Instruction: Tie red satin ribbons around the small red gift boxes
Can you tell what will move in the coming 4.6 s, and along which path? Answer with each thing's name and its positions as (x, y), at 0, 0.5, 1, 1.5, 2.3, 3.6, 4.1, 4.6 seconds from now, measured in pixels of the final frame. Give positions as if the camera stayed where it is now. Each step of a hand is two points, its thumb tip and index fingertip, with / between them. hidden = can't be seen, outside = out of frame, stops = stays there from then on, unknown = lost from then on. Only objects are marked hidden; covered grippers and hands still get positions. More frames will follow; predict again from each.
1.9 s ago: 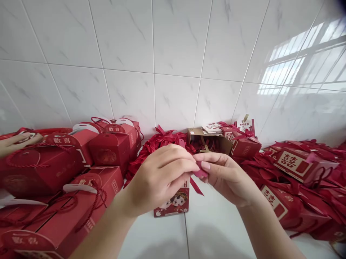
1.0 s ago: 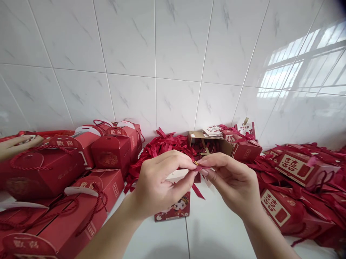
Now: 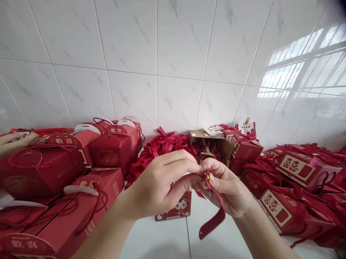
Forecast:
cartoon couple gift box: (174, 201) (174, 201) (180, 175) (195, 191) (199, 182) (210, 181) (213, 187) (209, 179)
red leather handle strap: (219, 212) (234, 201) (226, 166) (215, 181) (203, 180) (203, 167) (205, 164) (194, 161)
left hand: (195, 177)/(206, 182) (184, 178)/(187, 161) (166, 153)/(174, 148) (188, 170)/(196, 165) (188, 166)/(197, 152) (203, 169)/(191, 143) (207, 175)/(196, 143) unknown
right hand: (207, 179)/(205, 173) (223, 172)/(221, 165) (231, 150)/(230, 147) (212, 159)/(213, 157) (211, 168)/(208, 166) (211, 167)/(228, 165) (207, 164)/(219, 164) (208, 160)/(219, 160)

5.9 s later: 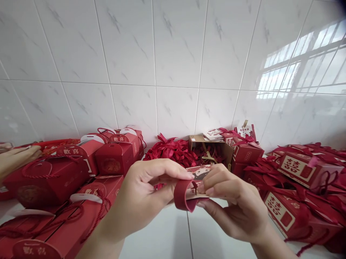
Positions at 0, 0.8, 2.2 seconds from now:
red leather handle strap: (183, 197) (187, 221) (184, 194)
left hand: (190, 188)/(193, 185) (192, 205)/(207, 212) (194, 182)/(196, 180)
right hand: (203, 201)/(208, 202) (211, 200)/(219, 205) (206, 187)/(213, 191)

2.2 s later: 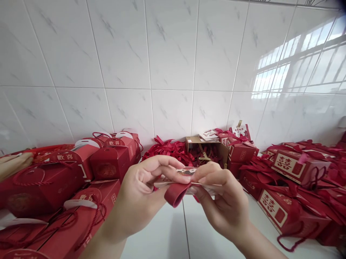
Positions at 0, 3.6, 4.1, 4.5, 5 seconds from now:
red satin ribbon: hidden (228, 218) (217, 205) (222, 204) (232, 204)
left hand: (185, 182)/(187, 180) (223, 225)/(224, 227) (154, 154)/(154, 163) (134, 162)/(118, 153) (119, 159)/(109, 165)
right hand: (196, 186)/(202, 190) (225, 174)/(236, 167) (197, 178)/(212, 197) (204, 173)/(219, 194) (217, 168)/(226, 185)

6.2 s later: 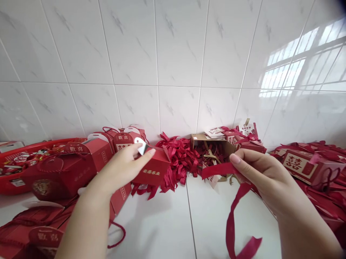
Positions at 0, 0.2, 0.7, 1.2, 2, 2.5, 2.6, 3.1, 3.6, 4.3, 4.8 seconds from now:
red satin ribbon: (238, 198) (234, 202) (227, 204) (204, 218) (207, 205) (212, 208) (212, 208) (214, 206) (212, 203) (211, 187) (213, 195)
small red gift box: (151, 168) (181, 175) (197, 199) stops
left hand: (156, 151)/(148, 151) (180, 167)/(173, 152) (206, 186)/(208, 182) (202, 177)/(199, 189) (192, 168)/(191, 168) (199, 181)/(197, 177) (200, 181)/(198, 177) (197, 178)/(198, 181) (190, 162)/(193, 167) (184, 178)/(183, 179) (183, 180)/(184, 176)
right hand: (231, 157)/(239, 174) (232, 156)/(238, 173) (216, 164)/(221, 179) (199, 176)/(195, 170) (206, 167)/(212, 176) (214, 177)/(221, 185) (214, 177)/(222, 185) (212, 180)/(218, 184) (196, 167)/(195, 174) (215, 153)/(212, 160) (192, 174)/(197, 182)

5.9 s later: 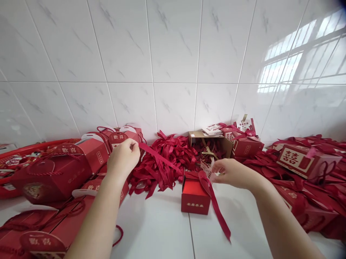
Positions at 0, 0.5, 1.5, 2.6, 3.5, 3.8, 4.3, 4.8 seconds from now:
red satin ribbon: (189, 177) (199, 177) (194, 174) (191, 175) (194, 173) (195, 176) (197, 189) (193, 193)
small red gift box: (196, 195) (196, 195) (196, 195) (196, 195) (189, 195) (190, 195) (191, 213) (185, 216)
left hand: (137, 145)/(139, 147) (184, 179)/(180, 180) (184, 175)/(178, 179) (162, 166)/(143, 170) (155, 138)/(158, 141) (158, 138)/(162, 138) (172, 158)/(173, 136) (170, 152)/(169, 138)
right hand: (214, 179)/(213, 175) (209, 185)/(209, 182) (203, 172)/(208, 177) (233, 172)/(231, 176) (215, 144)/(211, 142) (216, 143)/(221, 135) (222, 142)/(225, 140) (221, 144)/(223, 143)

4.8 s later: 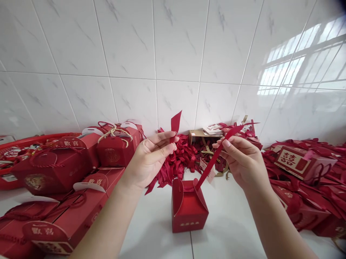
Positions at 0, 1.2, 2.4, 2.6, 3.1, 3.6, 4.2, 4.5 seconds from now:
red satin ribbon: (196, 188) (199, 182) (193, 185) (192, 184) (194, 157) (190, 157) (189, 161) (187, 160)
small red gift box: (189, 209) (193, 202) (186, 205) stops
left hand: (175, 148)/(174, 134) (166, 138)/(163, 135) (167, 137)/(164, 135) (168, 137)/(166, 135) (195, 159)/(182, 154) (187, 152)/(182, 151) (190, 153)/(191, 151) (184, 151)/(188, 141)
right hand: (224, 143)/(226, 141) (230, 139)/(232, 137) (223, 142)/(223, 144) (220, 143)/(220, 142) (200, 157)/(194, 154) (200, 159)/(190, 157) (201, 157)/(189, 153) (202, 159)/(189, 152)

